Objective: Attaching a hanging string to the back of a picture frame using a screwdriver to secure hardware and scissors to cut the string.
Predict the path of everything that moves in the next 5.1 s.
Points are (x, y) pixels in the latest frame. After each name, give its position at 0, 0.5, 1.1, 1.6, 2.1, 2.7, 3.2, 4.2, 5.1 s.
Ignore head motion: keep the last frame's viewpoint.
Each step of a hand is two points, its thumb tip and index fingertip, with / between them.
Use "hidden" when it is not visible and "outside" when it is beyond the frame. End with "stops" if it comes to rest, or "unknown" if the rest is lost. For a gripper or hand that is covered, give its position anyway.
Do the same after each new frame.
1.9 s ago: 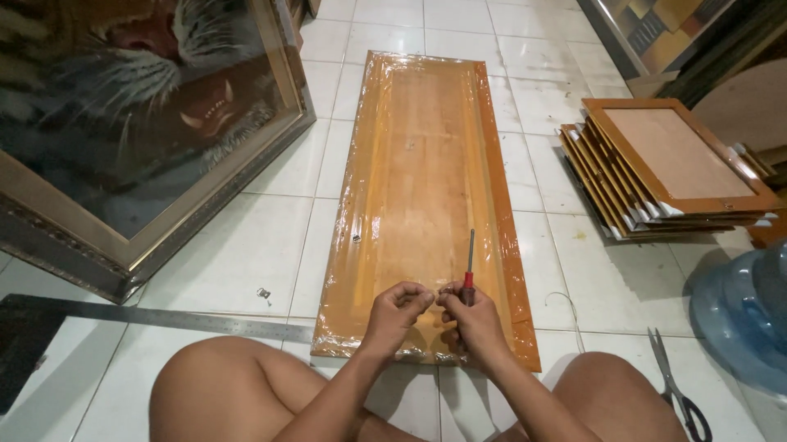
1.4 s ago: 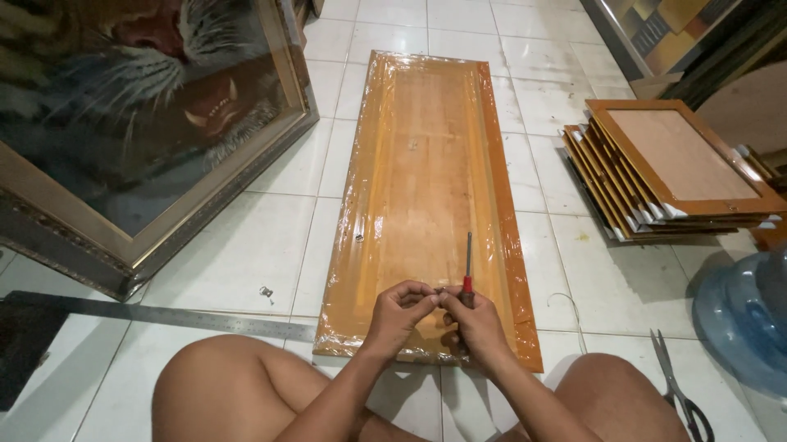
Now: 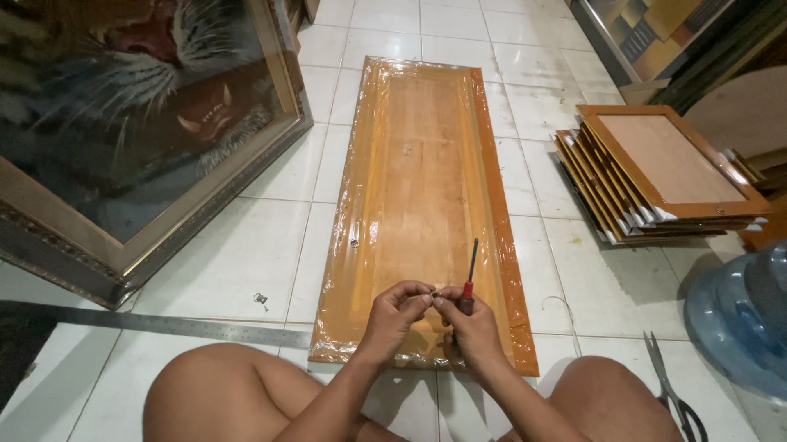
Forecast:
red and clear handled screwdriver: (469, 290) (448, 292) (493, 265) (535, 257) (540, 239) (542, 240) (534, 227) stops
small metal ring hanger with screw: (433, 293) (421, 291) (422, 294) (503, 238) (504, 244) (506, 244) (505, 247) stops
left hand: (427, 301)/(430, 295) (416, 295)/(414, 292) (419, 299)/(421, 297) (504, 240)/(503, 243) (500, 247)/(499, 247) (503, 245)/(502, 245) (502, 250)/(503, 248) (496, 281)/(502, 251) (521, 302)/(504, 259)
right hand: (440, 302)/(439, 300) (439, 314)/(429, 307) (491, 283)/(499, 255) (557, 285)/(554, 257) (561, 257)/(554, 242) (560, 255)/(554, 244) (555, 226)/(535, 226) (540, 226)/(530, 225) (534, 223)/(552, 234)

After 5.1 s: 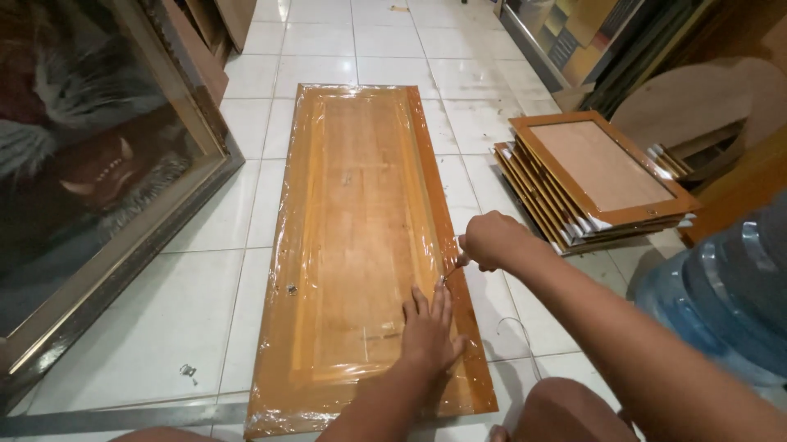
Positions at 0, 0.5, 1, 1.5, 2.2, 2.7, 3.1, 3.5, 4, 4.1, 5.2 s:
left hand: (465, 335)/(444, 290) (478, 349)/(449, 296) (477, 351)/(449, 297) (475, 352)/(449, 297) (458, 342)/(450, 293) (474, 352)/(447, 297) (477, 350)/(447, 297) (474, 351)/(448, 295) (473, 353)/(448, 297) (474, 354)/(449, 298) (480, 351)/(451, 296)
right hand: (460, 258)/(480, 267) (475, 247)/(475, 262) (491, 257)/(466, 264) (462, 248)/(479, 243) (464, 254)/(493, 249) (465, 254)/(481, 265) (465, 259)/(459, 269) (463, 245)/(487, 237) (468, 252)/(475, 253) (467, 249)/(478, 253) (468, 251)/(458, 259)

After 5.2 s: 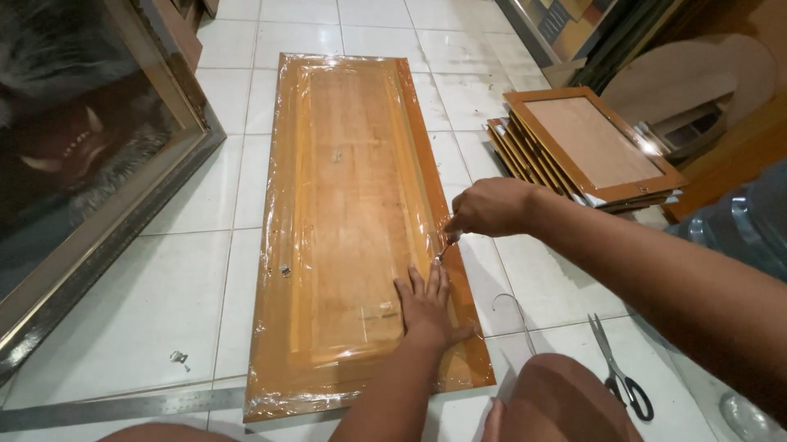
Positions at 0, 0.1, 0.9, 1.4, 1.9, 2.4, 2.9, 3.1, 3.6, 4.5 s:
right hand: (464, 228)/(452, 236) (453, 229)/(447, 226) (450, 217)/(463, 224) (457, 234)/(448, 242) (488, 226)/(473, 227) (462, 237)/(464, 238) (440, 221)/(448, 226) (453, 234)/(466, 218) (451, 237)/(462, 235) (459, 236)/(456, 229)

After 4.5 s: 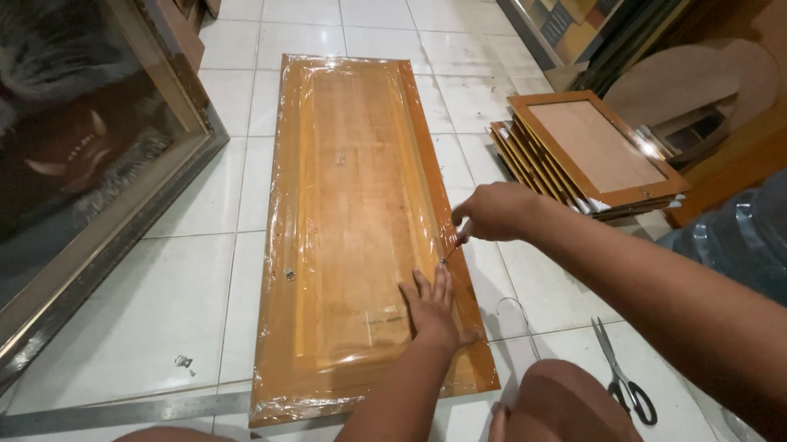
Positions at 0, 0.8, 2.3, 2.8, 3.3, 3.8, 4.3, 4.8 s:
right hand: (465, 235)/(463, 228) (467, 241)/(455, 247) (452, 245)/(450, 245) (487, 241)/(469, 248) (472, 233)/(473, 235) (455, 240)/(454, 238) (450, 242)/(451, 244) (483, 242)/(466, 247)

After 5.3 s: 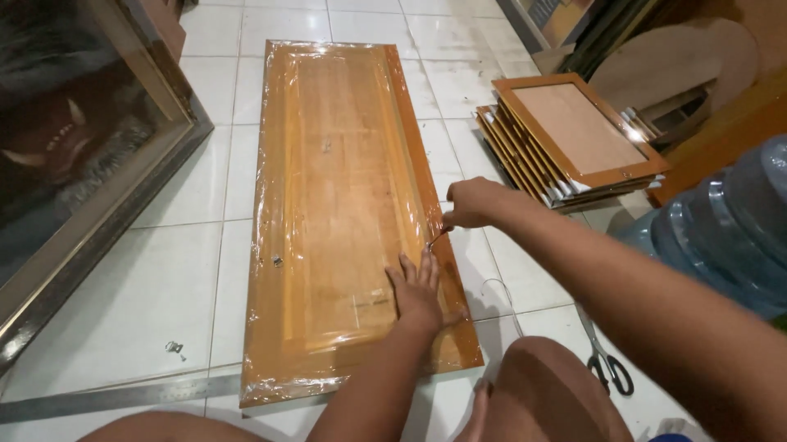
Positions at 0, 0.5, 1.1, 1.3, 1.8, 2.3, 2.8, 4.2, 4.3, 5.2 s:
red and clear handled screwdriver: (444, 228) (438, 231) (544, 315) (545, 326) (527, 316) stops
white string: hidden hidden hidden hidden hidden hidden (516, 276) (332, 227) (325, 227) (446, 209)
left hand: (446, 307)/(434, 258) (457, 316)/(431, 263) (504, 345)/(497, 318) (610, 400)/(613, 367) (615, 398)/(596, 393) (728, 429)/(679, 410) (386, 229)/(385, 243) (290, 255)/(281, 222) (338, 268)/(334, 235) (309, 93)/(342, 86)
right hand: (444, 219)/(454, 204) (439, 217)/(442, 214) (588, 361)/(581, 335) (592, 379)/(592, 356) outside/(636, 441) (679, 434)/(671, 438) (643, 328)/(632, 328) (445, 240)/(451, 245) (437, 262)/(443, 264) (538, 266)/(517, 282)

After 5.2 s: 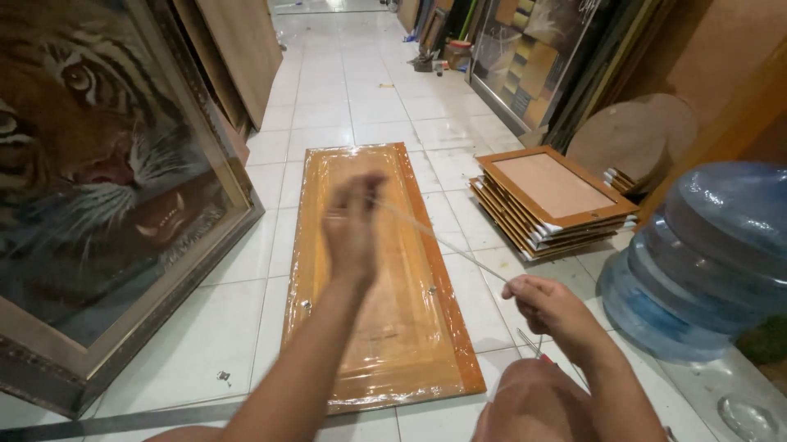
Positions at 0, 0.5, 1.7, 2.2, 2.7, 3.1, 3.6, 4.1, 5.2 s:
white string: (440, 242) (438, 306) (408, 324) (416, 323) (420, 326) (416, 326) (414, 325) (413, 327) (404, 327)
black-handled scissors: (604, 373) (604, 373) (605, 334) (601, 377) (593, 337) (597, 328) (578, 337) (582, 337) (584, 344)
left hand: (357, 181)/(373, 177) (311, 297)/(311, 306) (543, 317)/(543, 323) (583, 312)/(576, 310) (585, 308)/(580, 310) (575, 310)/(570, 308) (561, 297)/(561, 292) (551, 287)/(550, 284) (460, 305)/(450, 297)
right hand: (515, 283)/(505, 298) (573, 313)/(567, 321) (614, 345)/(609, 355) (636, 369)/(582, 416) (637, 329)/(592, 373) (626, 324)/(579, 367) (595, 336)/(557, 374) (560, 351)/(574, 364) (474, 292)/(463, 296)

